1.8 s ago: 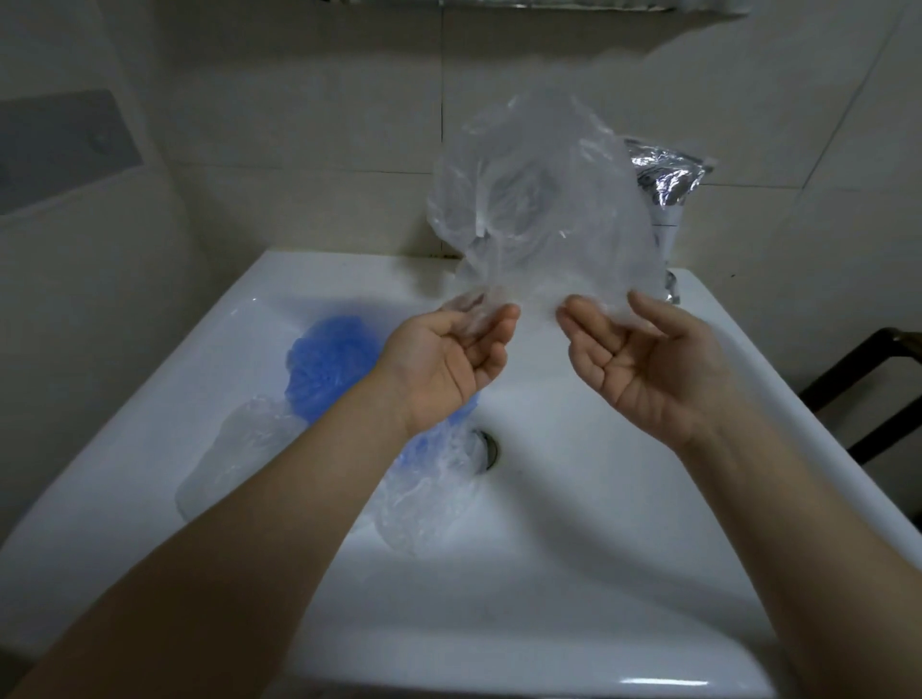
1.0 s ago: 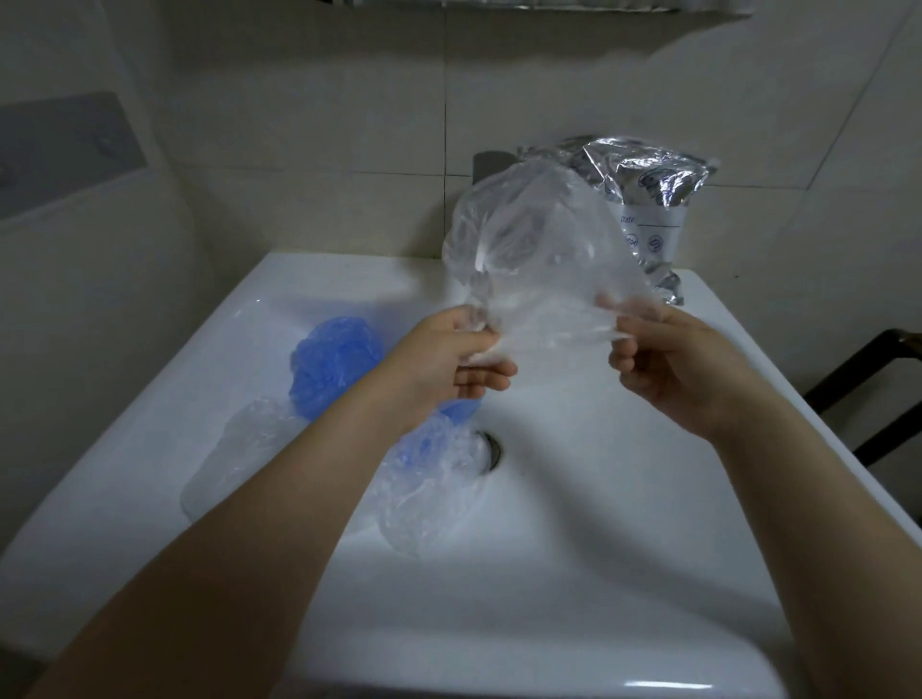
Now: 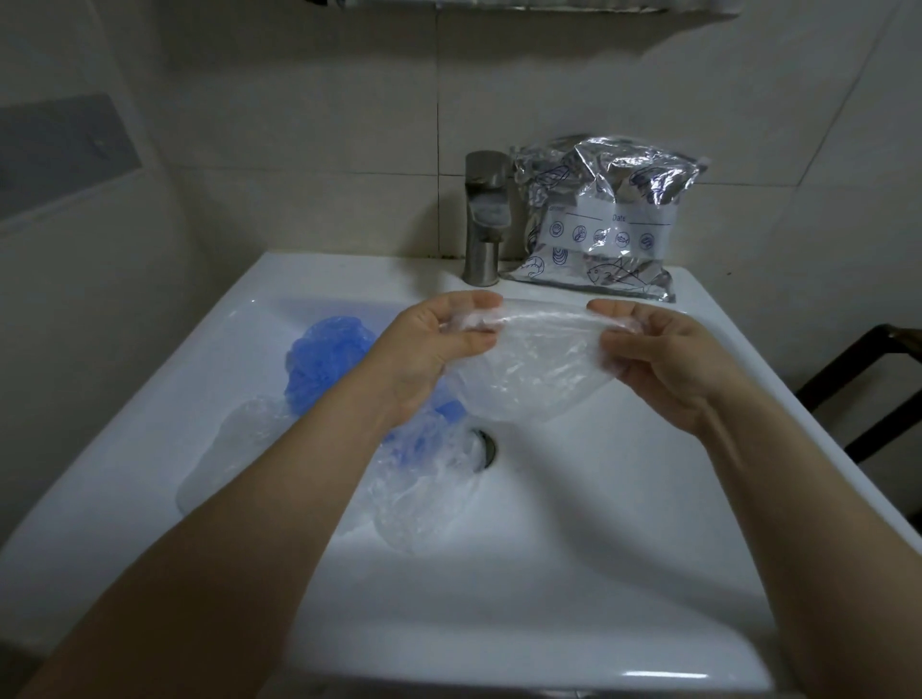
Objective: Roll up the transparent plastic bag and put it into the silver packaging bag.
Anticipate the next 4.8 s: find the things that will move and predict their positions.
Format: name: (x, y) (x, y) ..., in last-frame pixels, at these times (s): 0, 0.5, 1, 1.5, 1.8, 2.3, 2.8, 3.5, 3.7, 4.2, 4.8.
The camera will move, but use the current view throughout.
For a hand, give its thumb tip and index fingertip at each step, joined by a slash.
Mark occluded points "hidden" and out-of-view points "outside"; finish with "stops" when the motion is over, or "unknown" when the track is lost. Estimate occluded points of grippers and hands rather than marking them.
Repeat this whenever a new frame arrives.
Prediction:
left hand: (494, 341)/(499, 307) (478, 323)/(492, 315) (499, 326)/(491, 354) (504, 342)/(511, 304) (495, 340)/(500, 331) (489, 327)/(519, 324) (510, 356)/(505, 322) (504, 362)/(501, 337) (511, 357)/(506, 351) (489, 358)/(521, 371) (518, 370)/(527, 335)
right hand: (595, 341)/(589, 311) (601, 321)/(591, 322) (578, 318)/(588, 342) (583, 334)/(581, 325) (580, 339)/(575, 342) (590, 336)/(581, 328) (567, 348)/(564, 318) (564, 339)/(569, 352) (579, 337)/(578, 334) (588, 352)/(584, 349) (563, 359)/(569, 336)

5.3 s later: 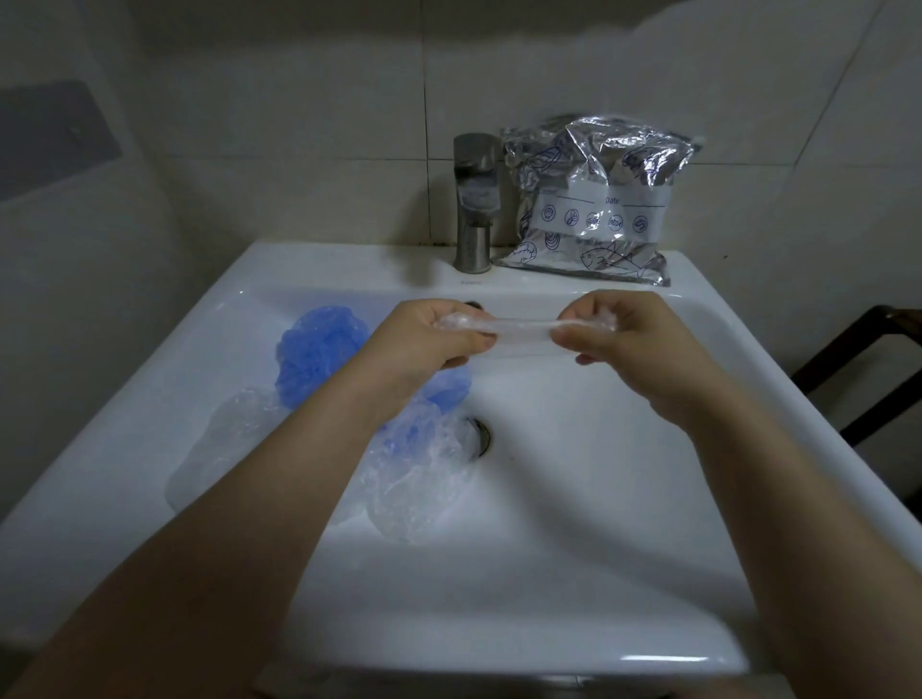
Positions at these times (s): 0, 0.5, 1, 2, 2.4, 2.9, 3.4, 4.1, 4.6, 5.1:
transparent plastic bag: (524, 334) (528, 309) (493, 302) (441, 296) (474, 299) (486, 315) (492, 304) (536, 355) (552, 362) (543, 368)
left hand: (492, 339)/(496, 322) (490, 307)/(502, 279) (513, 309)/(525, 331) (475, 317)/(474, 318) (512, 347)/(512, 342) (509, 345)/(516, 357) (523, 360)/(525, 364) (496, 366)/(526, 324) (498, 370)/(557, 346) (492, 373)/(542, 345)
right hand: (549, 332)/(559, 334) (583, 311)/(587, 294) (533, 327)/(530, 320) (515, 385)/(496, 313) (506, 356)/(507, 360) (504, 362)/(520, 338) (508, 376)/(506, 357) (553, 334)/(571, 334) (572, 322)/(576, 319) (567, 368)/(561, 354)

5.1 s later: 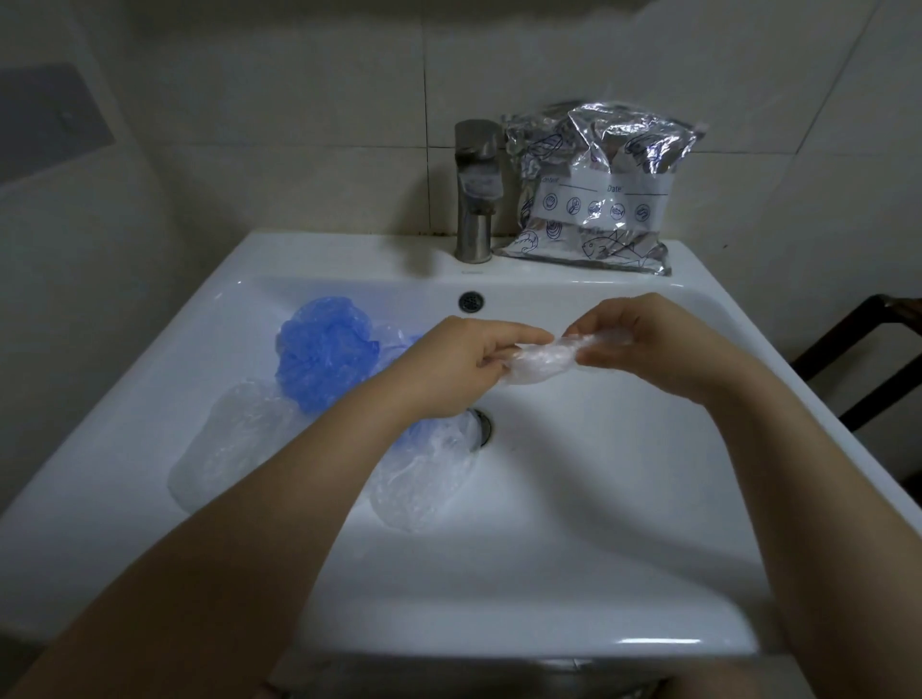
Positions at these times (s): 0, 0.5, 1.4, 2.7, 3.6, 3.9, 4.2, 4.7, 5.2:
transparent plastic bag: (547, 357) (550, 383) (510, 287) (518, 278) (504, 285) (504, 291) (514, 303) (505, 317) (507, 318)
left hand: (496, 362)/(546, 334) (515, 392)/(580, 357) (509, 324)/(527, 297) (509, 326)/(532, 312) (506, 297)/(523, 303) (508, 313)/(511, 302) (515, 332)/(525, 315) (499, 322)/(518, 320) (503, 305)/(512, 304)
right hand: (571, 358)/(566, 342) (581, 358)/(578, 354) (516, 331)/(516, 328) (510, 324)/(512, 331) (523, 314)/(519, 312) (513, 327)/(504, 325) (520, 326)/(534, 320) (503, 348)/(501, 328) (508, 332)/(505, 324)

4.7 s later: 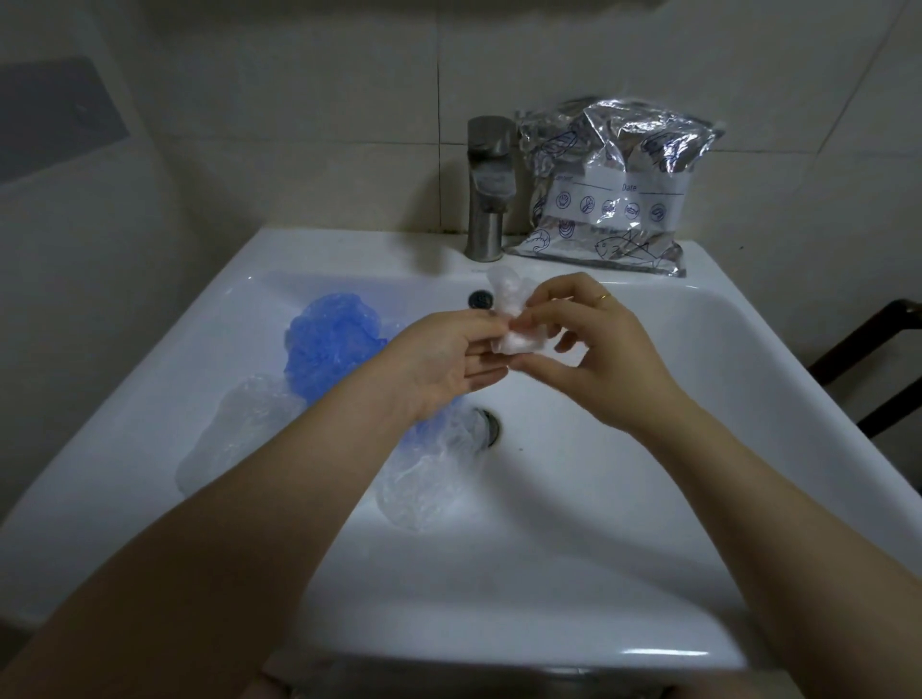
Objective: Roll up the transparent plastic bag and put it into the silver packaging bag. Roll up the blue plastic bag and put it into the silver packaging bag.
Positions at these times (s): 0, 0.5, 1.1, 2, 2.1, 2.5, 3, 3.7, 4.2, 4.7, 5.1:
transparent plastic bag: (516, 317) (518, 318) (543, 327) (559, 297) (579, 256) (648, 81) (644, 51) hidden hidden hidden hidden
blue plastic bag: (432, 422) (432, 422) (432, 422) (432, 422) (432, 422) (432, 422) (432, 422) (432, 422) (432, 422) (469, 341) (539, 337)
left hand: (510, 322)/(528, 320) (514, 305)/(523, 304) (544, 329)/(543, 328) (556, 298)/(553, 285) (568, 261)/(569, 244) (621, 77)/(614, 68) (614, 121)/(609, 125) (592, 106)/(589, 113) (551, 95)/(561, 89) (479, 296)/(463, 290) (486, 309)/(476, 293)
right hand: (513, 349)/(512, 328) (519, 333)/(516, 324) (550, 311)/(557, 309) (546, 302)/(543, 309) (562, 262)/(566, 265) (654, 92)/(655, 97) (656, 43)/(671, 16) (633, 77)/(629, 94) (467, 383)/(481, 357) (470, 307)/(482, 306) (569, 303)/(551, 304)

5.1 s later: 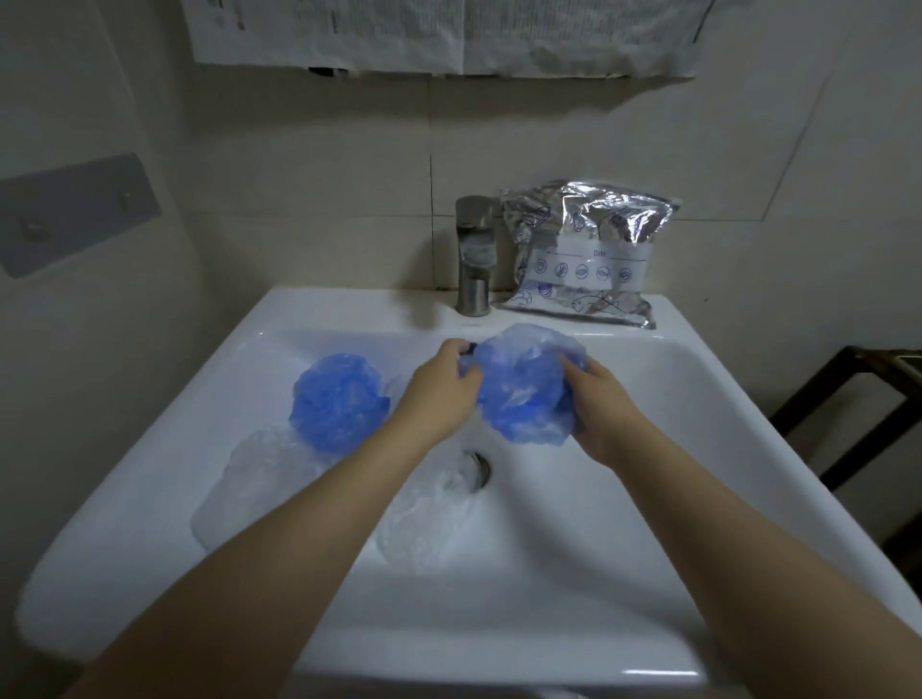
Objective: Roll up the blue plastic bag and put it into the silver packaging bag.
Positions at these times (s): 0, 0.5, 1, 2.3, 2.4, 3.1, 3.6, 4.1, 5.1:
blue plastic bag: (526, 383) (548, 368) (514, 432) (514, 390) (504, 386) (506, 378) (552, 347) (528, 372) (510, 379)
left hand: (473, 361)/(465, 346) (462, 372)/(467, 370) (513, 381)/(498, 429) (439, 362)/(458, 347) (410, 345)/(438, 334) (400, 324)/(431, 321) (421, 351)/(426, 354) (482, 389)/(489, 383) (485, 377)/(499, 389)
right hand: (547, 355)/(530, 356) (649, 302)/(564, 320) (528, 434)/(502, 424) (594, 368)/(553, 325) (610, 376)/(577, 354) (615, 355)/(573, 347) (609, 321)/(588, 301) (484, 410)/(485, 423) (459, 449)/(449, 434)

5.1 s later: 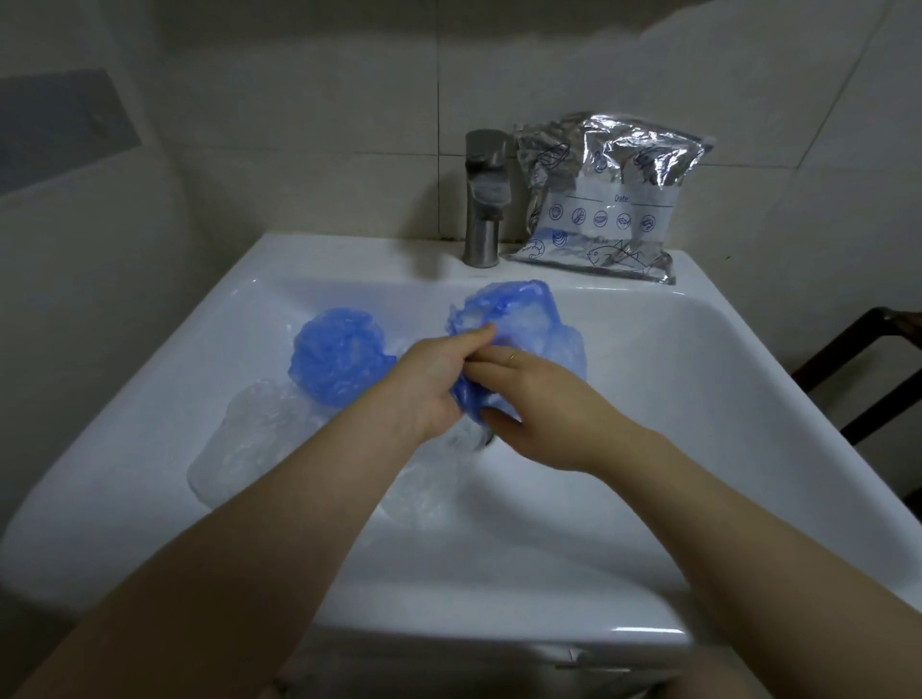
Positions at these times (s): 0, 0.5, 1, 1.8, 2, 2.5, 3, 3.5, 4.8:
blue plastic bag: (519, 334) (501, 295) (520, 281) (528, 265) (526, 276) (533, 300) (550, 360) (527, 383) (524, 351)
left hand: (495, 328)/(510, 340) (475, 277)/(490, 284) (471, 312)/(477, 290) (472, 312)/(493, 294) (490, 317)/(497, 298) (488, 319)/(493, 318) (466, 340)/(497, 348) (501, 346)/(469, 364) (480, 332)/(484, 303)
right hand: (467, 401)/(456, 387) (532, 322)/(527, 318) (564, 320)/(561, 292) (602, 302)/(578, 298) (571, 308)/(560, 301) (574, 319)/(573, 315) (618, 319)/(626, 327) (563, 345)/(591, 351) (585, 328)/(581, 324)

